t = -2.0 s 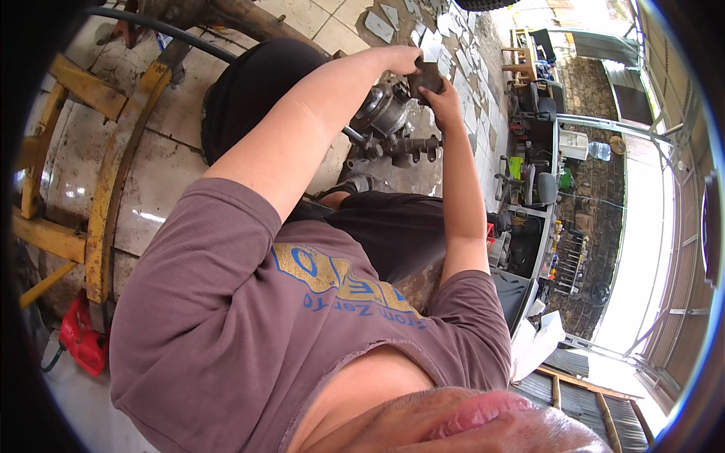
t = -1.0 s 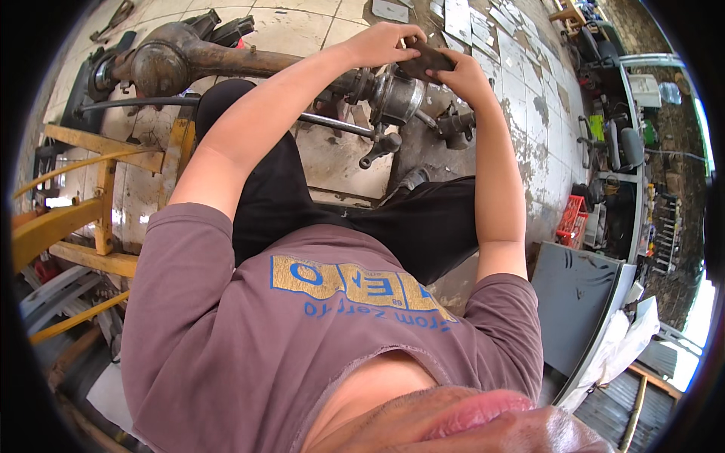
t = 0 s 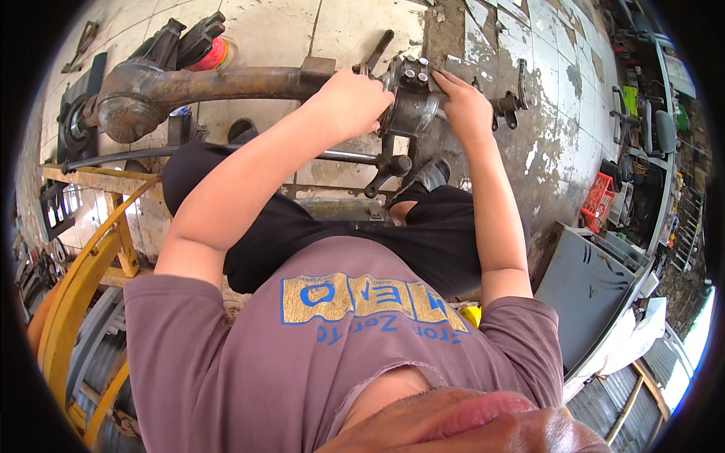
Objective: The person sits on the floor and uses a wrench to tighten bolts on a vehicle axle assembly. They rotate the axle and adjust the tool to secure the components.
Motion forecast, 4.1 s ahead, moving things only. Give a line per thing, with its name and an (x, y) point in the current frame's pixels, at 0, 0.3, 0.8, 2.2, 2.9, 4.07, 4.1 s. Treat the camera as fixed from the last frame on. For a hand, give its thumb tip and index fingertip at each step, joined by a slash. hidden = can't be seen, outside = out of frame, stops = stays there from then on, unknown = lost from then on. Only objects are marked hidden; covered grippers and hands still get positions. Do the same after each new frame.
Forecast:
left hand: (370, 125)/(377, 103) (357, 126)/(365, 104) (358, 136)/(376, 113) (374, 133)/(385, 119) stops
right hand: (450, 93)/(432, 70) (450, 96)/(431, 72) (441, 97)/(429, 73) (427, 94)/(421, 75) (424, 92)/(421, 77) (432, 90)/(422, 71) (433, 91)/(423, 72)

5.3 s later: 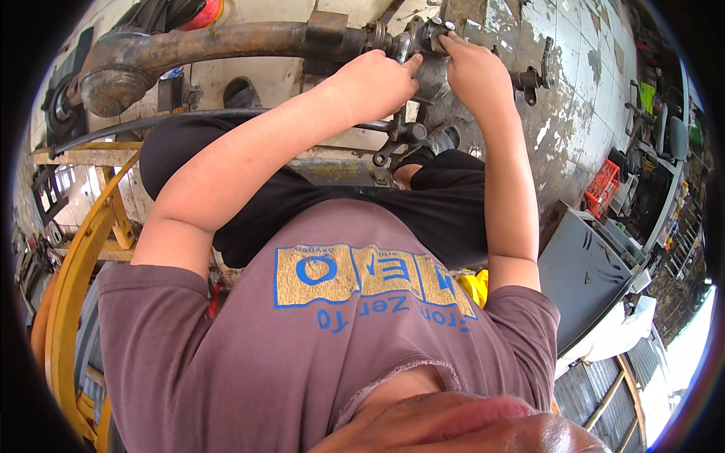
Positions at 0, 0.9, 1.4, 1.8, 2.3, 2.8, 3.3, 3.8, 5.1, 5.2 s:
right hand: (454, 58)/(444, 36) (452, 57)/(444, 35) (447, 57)/(440, 38) (444, 57)/(437, 38) (443, 57)/(434, 39) (443, 57)/(435, 41) (445, 56)/(436, 41) (444, 58)/(436, 39) (467, 40)/(454, 18) (465, 46)/(451, 26)

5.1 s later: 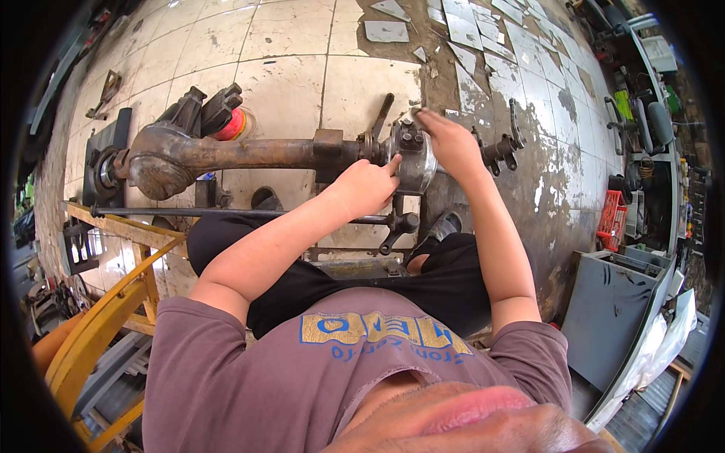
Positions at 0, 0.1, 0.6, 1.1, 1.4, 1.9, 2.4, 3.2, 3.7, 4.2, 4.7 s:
dark brown piece of sandpaper: (417, 116) (419, 121) (432, 129) (428, 136) hidden hidden hidden hidden hidden hidden hidden
left hand: (381, 198)/(387, 183) (382, 198)/(387, 183) (380, 198)/(384, 183) (383, 199)/(387, 182) (381, 198)/(387, 181) (380, 193)/(386, 177) (379, 192)/(386, 173) (377, 202)/(384, 178) (358, 218)/(365, 189) (359, 214)/(363, 190) (376, 200)/(382, 177)
right hand: (437, 132)/(423, 115) (438, 137)/(424, 122) (444, 139)/(436, 129) (434, 148)/(432, 147) (430, 150)/(426, 146) (428, 150)/(427, 150) (427, 151)/(424, 147) (431, 162)/(427, 158) (425, 150)/(423, 147) (429, 158)/(426, 155) (438, 149)/(436, 148)

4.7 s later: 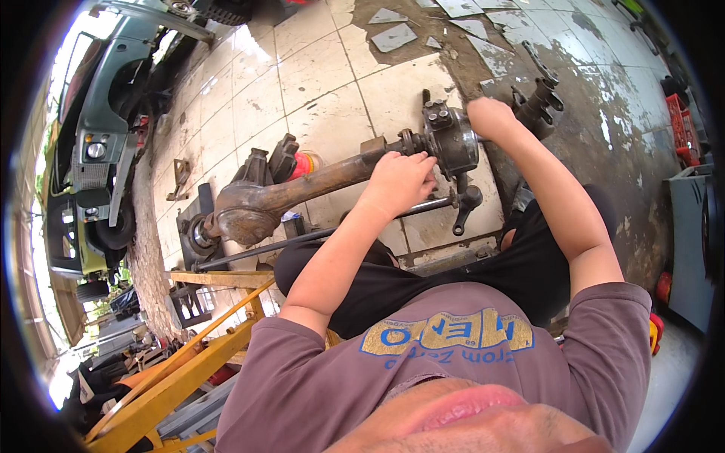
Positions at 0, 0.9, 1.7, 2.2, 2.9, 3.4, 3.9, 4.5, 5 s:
left hand: (433, 186)/(432, 163) (433, 193)/(426, 183) (430, 194)/(422, 179) (425, 193)/(416, 178) (421, 189)/(413, 186) (425, 193)/(418, 178) (425, 193)/(418, 177) (424, 192)/(415, 187) (425, 193)/(419, 181)
right hand: (477, 119)/(477, 120) (477, 117)/(457, 106) (482, 123)/(478, 116) (480, 121)/(474, 113) stops

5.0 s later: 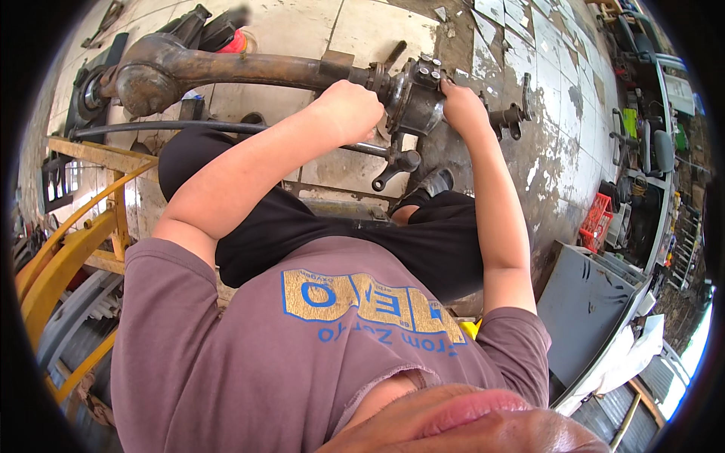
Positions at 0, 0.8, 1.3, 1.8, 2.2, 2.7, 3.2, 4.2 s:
dark brown piece of sandpaper: (446, 82) hidden hidden (391, 73) (437, 49) (429, 92) (437, 5) (448, 38)
left hand: (364, 135)/(363, 119) (351, 134)/(358, 104) (355, 122)/(361, 90) (395, 77)/(393, 57) (415, 42)/(415, 29) (424, 87)/(424, 63) (436, 10)/outside (397, 81)/(401, 71)
right hand: (450, 97)/(442, 89) (445, 88)/(440, 85) (440, 108)/(436, 101) (413, 76)/(410, 61) (432, 88)/(435, 65) (435, 111)/(430, 94) (441, 7)/outside (453, 48)/(451, 44)

